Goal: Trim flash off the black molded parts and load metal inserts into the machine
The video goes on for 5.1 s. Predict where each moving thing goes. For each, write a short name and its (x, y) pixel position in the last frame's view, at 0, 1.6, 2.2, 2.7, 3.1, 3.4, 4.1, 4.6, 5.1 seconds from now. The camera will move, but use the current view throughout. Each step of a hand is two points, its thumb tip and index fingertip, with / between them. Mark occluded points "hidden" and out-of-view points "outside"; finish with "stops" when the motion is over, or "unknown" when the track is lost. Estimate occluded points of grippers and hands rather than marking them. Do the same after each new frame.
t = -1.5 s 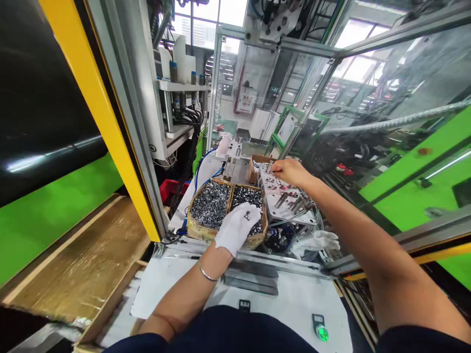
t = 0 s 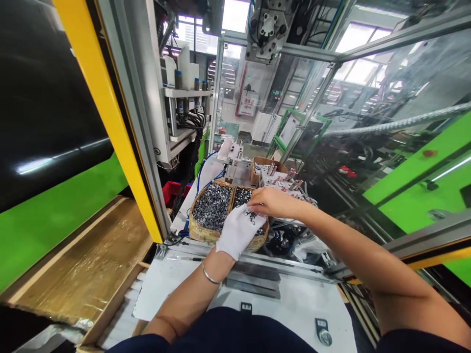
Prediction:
right hand: (251, 206)/(250, 208) (257, 203)/(256, 203) (290, 186)/(283, 188) (284, 184)/(278, 181) (255, 220)/(255, 221) (283, 186)/(279, 190) (295, 193)/(291, 194) (262, 212)/(260, 217) (292, 203)/(297, 206)

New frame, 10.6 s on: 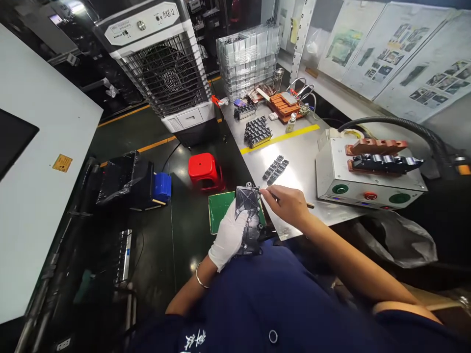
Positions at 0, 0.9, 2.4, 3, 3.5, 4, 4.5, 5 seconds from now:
black molded plastic part: (248, 218) (251, 218) (244, 216) (242, 219) (241, 221) (237, 221) (237, 219) (241, 222)
thin trimming knife: (277, 197) (279, 192) (273, 203) (272, 203) (271, 208) (270, 217) (270, 211) (281, 203)
left hand: (246, 210)/(244, 195) (247, 208)/(247, 195) (240, 208)/(240, 195) (237, 209)/(236, 196) (235, 212)/(234, 198) (231, 212)/(227, 197) (231, 212)/(228, 197) (236, 214)/(236, 199)
right hand: (262, 191)/(267, 199) (268, 189)/(276, 197) (261, 203)/(276, 209) (260, 202)/(272, 210) (259, 207)/(269, 215) (255, 213)/(266, 224) (256, 210)/(265, 219) (268, 201)/(271, 208)

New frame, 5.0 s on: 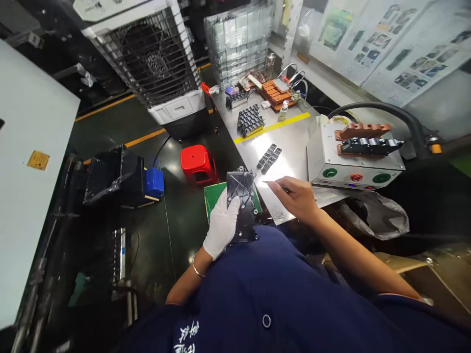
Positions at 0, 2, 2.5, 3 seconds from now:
black molded plastic part: (241, 206) outside outside outside
right hand: (268, 184)/(270, 191) (467, 323)/outside outside outside

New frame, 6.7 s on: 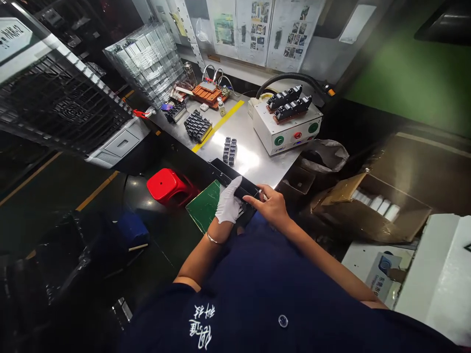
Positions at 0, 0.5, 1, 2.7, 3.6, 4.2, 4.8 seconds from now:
black molded plastic part: (235, 184) (223, 188) (209, 191) (225, 195) (237, 206) (223, 228) (224, 236)
thin trimming knife: (261, 194) (247, 200) (241, 199) (259, 211) (258, 197) (262, 202) (257, 203)
right hand: (245, 196)/(251, 189) (243, 199)/(242, 204) (240, 201)/(242, 206) (256, 212)/(255, 213) (253, 198)/(253, 200) (260, 206)/(260, 208) (254, 207)/(254, 207)

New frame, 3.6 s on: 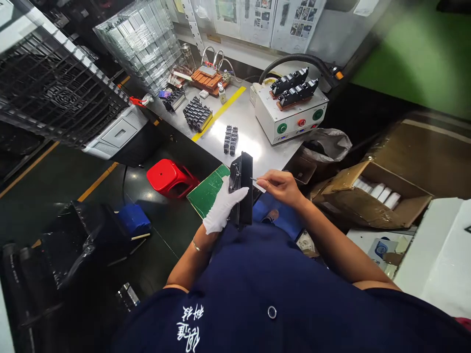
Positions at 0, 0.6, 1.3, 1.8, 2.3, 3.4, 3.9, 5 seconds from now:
black molded plastic part: (241, 189) (227, 211) (228, 219) (230, 212) hidden (249, 186) stops
thin trimming knife: (262, 180) (267, 185) (261, 187) (257, 182) (253, 185) (275, 174) (278, 168) (276, 176)
left hand: (250, 186)/(246, 178) (227, 203)/(239, 221) (227, 208)/(239, 235) (234, 207)/(242, 197) unknown
right hand: (258, 181)/(257, 185) (265, 189)/(264, 192) (259, 191)/(258, 191) (252, 178)/(258, 191) (250, 184)/(249, 191) (267, 183)/(279, 182) (277, 165)/(278, 177) (274, 183)/(285, 183)

